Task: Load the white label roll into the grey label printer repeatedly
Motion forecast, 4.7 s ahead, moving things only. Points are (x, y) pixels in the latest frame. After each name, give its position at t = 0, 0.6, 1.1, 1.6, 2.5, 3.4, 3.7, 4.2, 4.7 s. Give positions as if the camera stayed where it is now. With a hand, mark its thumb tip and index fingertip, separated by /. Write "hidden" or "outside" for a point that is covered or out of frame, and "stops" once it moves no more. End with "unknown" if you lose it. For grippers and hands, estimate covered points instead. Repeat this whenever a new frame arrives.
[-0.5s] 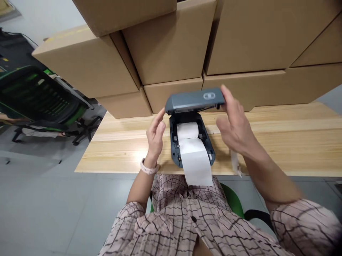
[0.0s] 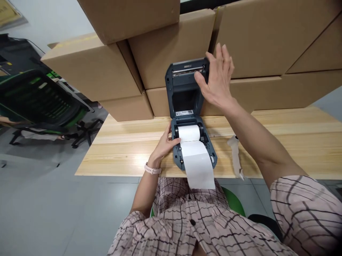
large white label roll: (189, 134) (188, 134) (227, 119) (213, 122) stops
small white label roll: (234, 142) (234, 142) (234, 142) (234, 142) (196, 134) (188, 140) stops
left hand: (182, 138)/(174, 121) (176, 141)/(176, 127) (176, 141)/(176, 126) (176, 141)/(177, 127) (176, 140)/(176, 126) (177, 140)/(175, 126) (177, 140)/(175, 125) (180, 138)/(177, 127) (181, 138)/(176, 125)
right hand: (195, 71)/(203, 46) (185, 143)/(178, 125) (224, 127)/(213, 101) (222, 124)/(219, 105) (203, 139)/(193, 132) (203, 171)/(186, 146) (202, 171)/(185, 146) (204, 161)/(184, 158) (212, 168)/(185, 159)

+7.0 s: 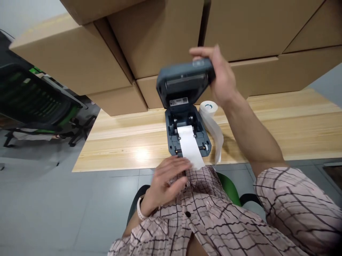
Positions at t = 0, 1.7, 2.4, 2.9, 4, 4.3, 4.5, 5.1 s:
grey label printer: (185, 112) (187, 134) (188, 125) (184, 109) stops
small white label roll: (185, 130) (185, 130) (185, 130) (185, 130) (241, 126) (230, 124) stops
left hand: (185, 174)/(191, 161) (198, 162)/(193, 170) (162, 122)/(160, 117) (179, 127)/(168, 108) (173, 129)/(171, 114) (174, 128)/(169, 112) (173, 128)/(168, 110) (173, 128)/(166, 108)
right hand: (218, 62)/(191, 62) (190, 145)/(186, 135) (220, 120)/(224, 86) (193, 61)/(198, 36) (247, 128)/(232, 116) (232, 129)/(226, 120) (231, 120)/(223, 110) (219, 116)/(195, 107)

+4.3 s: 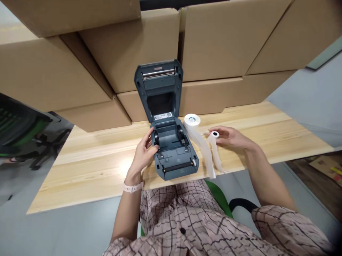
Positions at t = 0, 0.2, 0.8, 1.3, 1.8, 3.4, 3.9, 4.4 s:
grey label printer: (168, 124) (169, 125) (168, 124) (168, 124) (167, 123) (168, 122) (176, 147) (174, 145)
large white label roll: (192, 124) (192, 124) (192, 125) (170, 140) stops
left hand: (160, 145)/(155, 127) (160, 145)/(154, 126) (160, 145)/(151, 124) (159, 145)/(150, 124) (160, 146)/(152, 125) (179, 187)/(187, 173) (149, 187)/(142, 170) (168, 161)/(146, 142)
right hand: (216, 141)/(210, 132) (214, 133)/(206, 123) (203, 135)/(179, 124) (168, 152)/(162, 140) (175, 166)/(164, 153) (188, 68)/(178, 66) (209, 156)/(182, 145) (191, 158)/(191, 130)

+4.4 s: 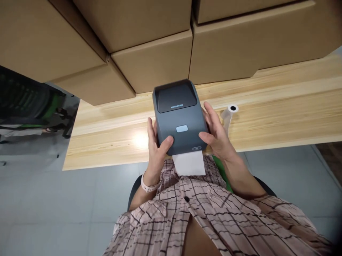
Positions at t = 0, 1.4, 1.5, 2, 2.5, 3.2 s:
grey label printer: (180, 119) (179, 123) (179, 121) (179, 119) (175, 96) (176, 92)
left hand: (171, 136)/(149, 116) (155, 146)/(151, 131) (160, 144)/(153, 126) (156, 150)/(154, 126) (160, 109)/(153, 93) (162, 121)/(158, 100)
right hand: (198, 134)/(203, 101) (197, 139)/(189, 122) (213, 134)/(204, 113) (220, 134)/(206, 116) (198, 47)/outside (173, 121)/(163, 103)

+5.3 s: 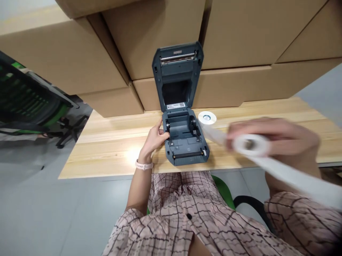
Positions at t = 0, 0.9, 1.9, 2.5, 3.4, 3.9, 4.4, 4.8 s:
grey label printer: (181, 112) (180, 111) (180, 110) (180, 110) (189, 130) (185, 132) (185, 135) (184, 135)
small white label roll: (250, 145) (180, 135) (182, 135) (184, 134) hidden hidden hidden hidden
left hand: (169, 135)/(166, 117) (170, 134)/(164, 117) (173, 130)/(164, 117) (175, 130)/(167, 118) (147, 145)/(144, 131) (170, 155)/(182, 146) (196, 173)/(202, 181) (197, 170)/(195, 175)
right hand: (254, 141)/(219, 124) (184, 150)/(178, 148) (185, 153)/(177, 148) (184, 152)/(180, 149) (215, 117)/(190, 109) (201, 147)/(186, 136) (200, 145)/(186, 137) (188, 150)/(183, 144)

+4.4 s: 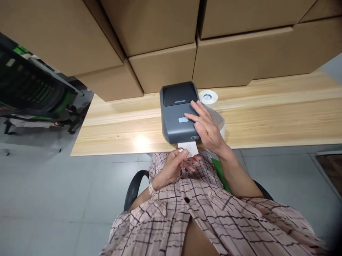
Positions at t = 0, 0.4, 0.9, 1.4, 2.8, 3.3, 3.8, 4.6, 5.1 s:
grey label printer: (181, 114) (180, 113) (180, 103) (177, 89) (179, 92) hidden hidden (179, 90) (179, 89)
large white label roll: (208, 100) (208, 100) (208, 100) (208, 100) (208, 100) (208, 100) (211, 94) (177, 108) (174, 105)
small white label roll: hidden hidden hidden (180, 115) (273, 108) (229, 110) stops
left hand: (189, 149)/(197, 158) (192, 147)/(190, 153) (190, 146)/(191, 153) (190, 146)/(192, 153) (165, 116)/(158, 94) unknown
right hand: (195, 123)/(182, 115) (182, 128)/(179, 123) (199, 139)/(202, 97) outside (268, 111)/(273, 107) (235, 104)/(235, 86) (212, 104)/(204, 94) (179, 119)/(174, 109) (177, 137)/(171, 125)

